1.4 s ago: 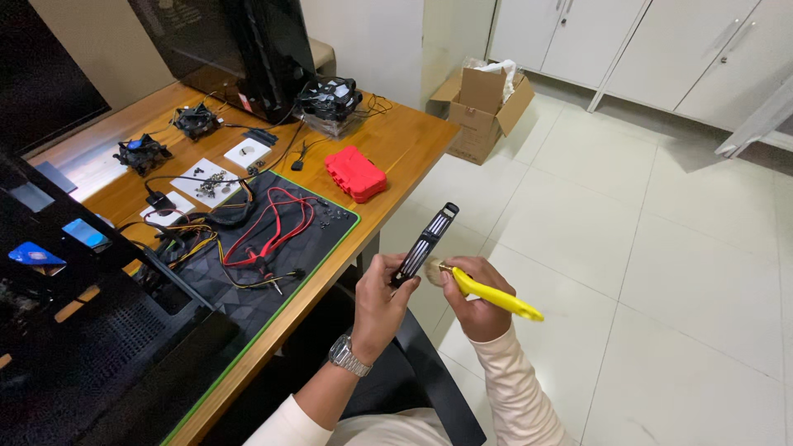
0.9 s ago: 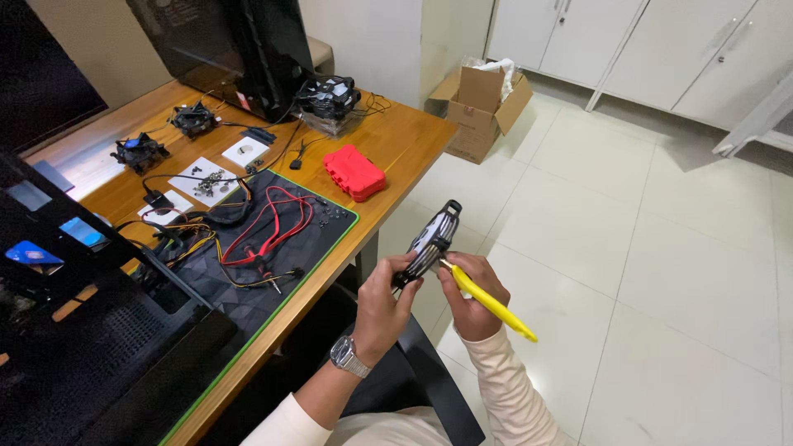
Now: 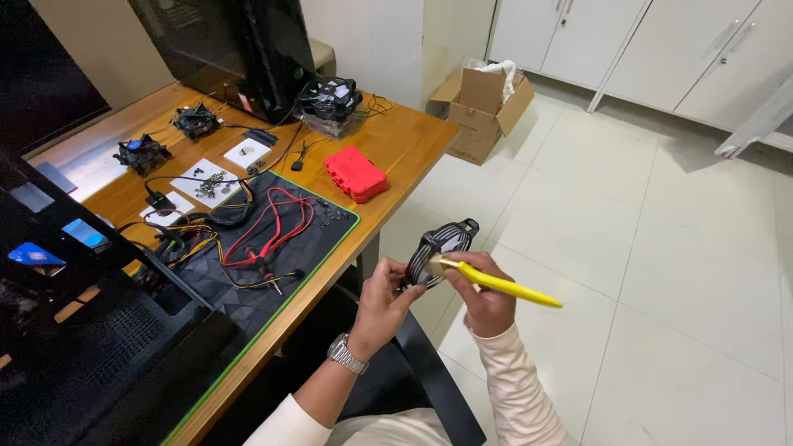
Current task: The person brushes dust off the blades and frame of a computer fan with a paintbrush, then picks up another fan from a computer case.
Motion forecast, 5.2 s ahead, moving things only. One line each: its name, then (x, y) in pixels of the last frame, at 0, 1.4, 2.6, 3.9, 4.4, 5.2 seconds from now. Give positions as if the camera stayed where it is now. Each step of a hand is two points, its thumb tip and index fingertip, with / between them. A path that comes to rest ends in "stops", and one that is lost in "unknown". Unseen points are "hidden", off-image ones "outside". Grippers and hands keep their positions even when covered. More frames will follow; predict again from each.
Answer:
yellow-handled paintbrush: (488, 281) (488, 284) (469, 293) (465, 289) (487, 271) (473, 281)
left hand: (421, 287)/(408, 277) (416, 283)/(402, 272) (413, 283)/(401, 259) (413, 286)/(408, 274) (415, 286)/(409, 277) (414, 282)/(407, 255)
right hand: (449, 272)/(453, 259) (446, 273)/(451, 259) (435, 283)/(439, 269) (437, 283)/(443, 278) (456, 265)/(459, 264) (443, 289)/(445, 279)

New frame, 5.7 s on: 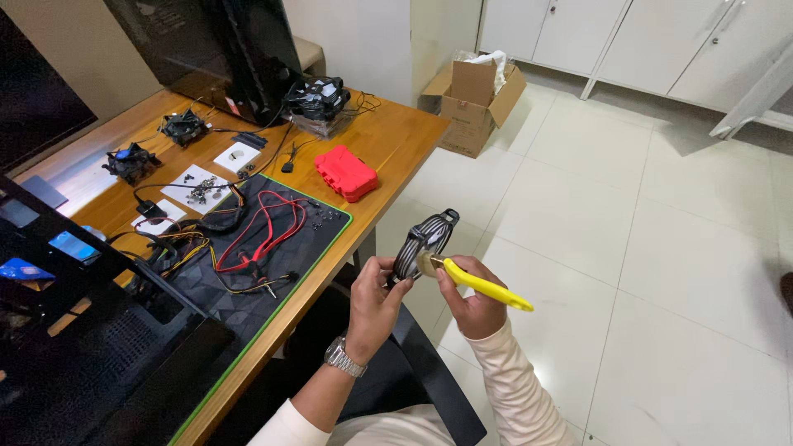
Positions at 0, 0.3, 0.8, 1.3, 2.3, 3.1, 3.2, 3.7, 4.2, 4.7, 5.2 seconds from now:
yellow-handled paintbrush: (471, 281) (478, 275) (474, 283) (471, 280) (460, 289) (480, 265) (479, 265) (478, 272) (473, 278) (466, 278) (475, 274)
left hand: (407, 280)/(399, 272) (407, 281)/(400, 271) (404, 279)/(395, 269) (402, 279)/(389, 248) (407, 284)/(398, 279) (406, 281)/(397, 277) (408, 282)/(400, 279) (408, 283)/(401, 276) (407, 280)/(393, 246) (408, 285)/(402, 277) (407, 284)/(400, 274)
right hand: (436, 280)/(438, 273) (443, 268)/(445, 260) (436, 278)/(438, 271) (434, 281)/(440, 268) (428, 283)/(430, 278) (447, 267)/(449, 258) (448, 265)/(449, 255) (441, 270)/(443, 262) (441, 277)/(442, 270) stops

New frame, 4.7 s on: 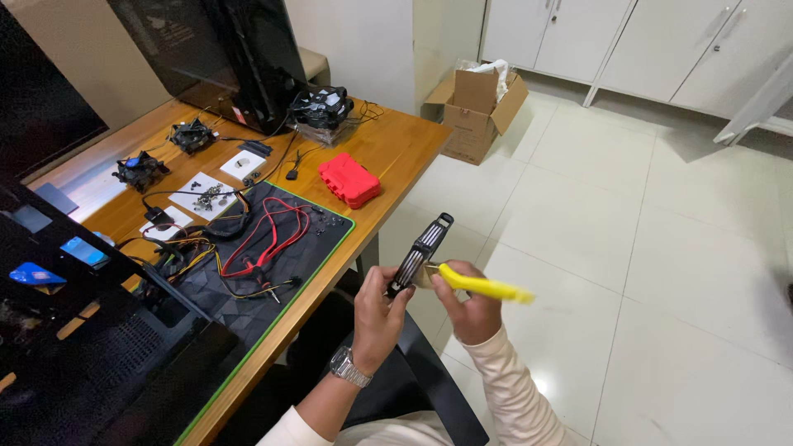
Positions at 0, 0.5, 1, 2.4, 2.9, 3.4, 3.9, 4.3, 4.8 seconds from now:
black computer fan with white blades: (420, 254) (422, 256) (421, 254) (421, 254) (419, 253) (418, 253) (429, 261) (429, 274) (320, 254)
yellow-handled paintbrush: (466, 282) (475, 278) (467, 282) (473, 284) (526, 259) (519, 266) (525, 263) (550, 254) (494, 219)
left hand: (409, 290)/(403, 282) (408, 289)/(400, 279) (405, 286)/(390, 252) (404, 287)/(393, 279) (400, 289)/(393, 278) (397, 284)/(399, 274) (394, 285)/(398, 278) (394, 296)/(404, 289) (312, 290)/(295, 278)
right hand: (436, 282)/(436, 277) (440, 281)/(439, 274) (438, 282)/(438, 272) (438, 283)/(439, 276) (486, 258)/(492, 253) (486, 263)/(485, 260) (493, 256)/(494, 251) (509, 239)/(511, 240) (471, 225)/(476, 222)

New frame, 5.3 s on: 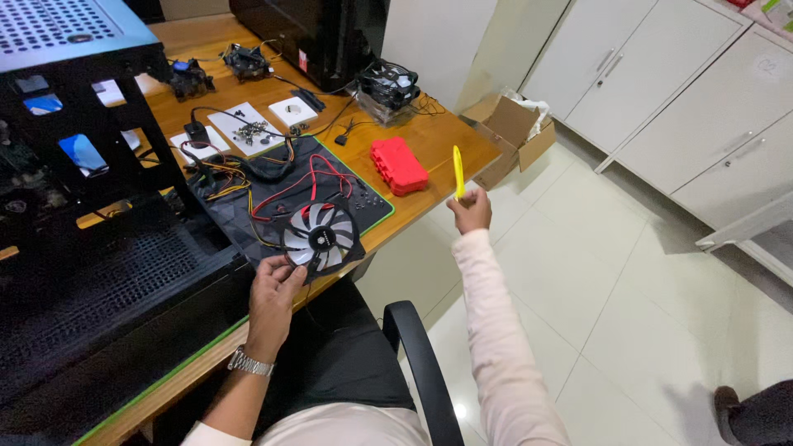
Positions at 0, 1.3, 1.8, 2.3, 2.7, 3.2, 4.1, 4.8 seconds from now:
black computer fan with white blades: (321, 238) (324, 234) (333, 232) (333, 228) (334, 231) (333, 234) (327, 231) (294, 234)
yellow-handled paintbrush: (460, 180) (442, 165) stops
left hand: (299, 269)/(289, 261) (299, 257)/(290, 250) (307, 252)/(299, 240) (310, 253)/(298, 233) (309, 254)/(300, 235) (305, 257)/(298, 239) (300, 272)/(278, 242) (264, 271)/(248, 254)
right hand: (448, 200)/(463, 198) (362, 255)/(360, 245) (364, 258)/(361, 252) (361, 253)/(358, 248) (355, 260)/(352, 251) (353, 264)/(352, 258) (350, 254)/(346, 242) (327, 259)/(320, 242)

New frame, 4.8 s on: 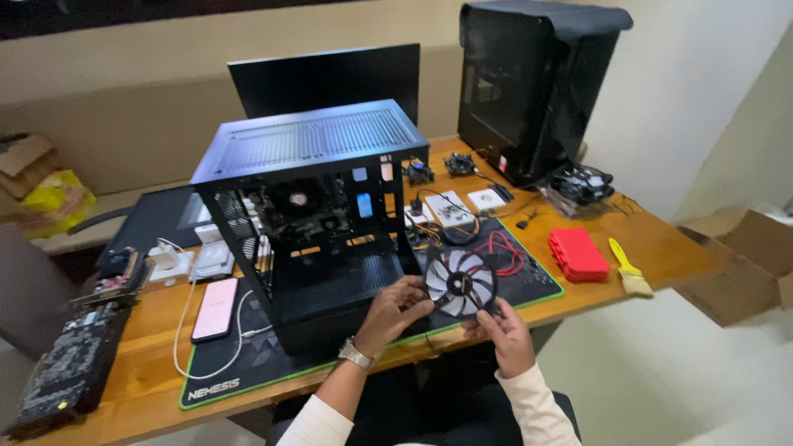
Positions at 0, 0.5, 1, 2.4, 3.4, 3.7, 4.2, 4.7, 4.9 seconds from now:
black computer fan with white blades: (460, 284) (455, 289) (482, 230) (633, 256) (602, 163) (593, 168) stops
left hand: (431, 305)/(424, 292) (430, 300)/(431, 283) (466, 250)/(457, 250) (613, 287)/(610, 226) (606, 185)/(586, 153) (603, 187)/(573, 163) (602, 188)/(579, 163) (592, 191)/(582, 165) (588, 193)/(583, 162)
right hand: (481, 312)/(479, 297) (484, 306)/(485, 293) (492, 312)/(500, 290) (667, 269)/(662, 282) (725, 203)/(723, 199) (702, 187)/(703, 184) (657, 196)/(655, 190) (625, 199)/(627, 201) (626, 196)/(632, 198)

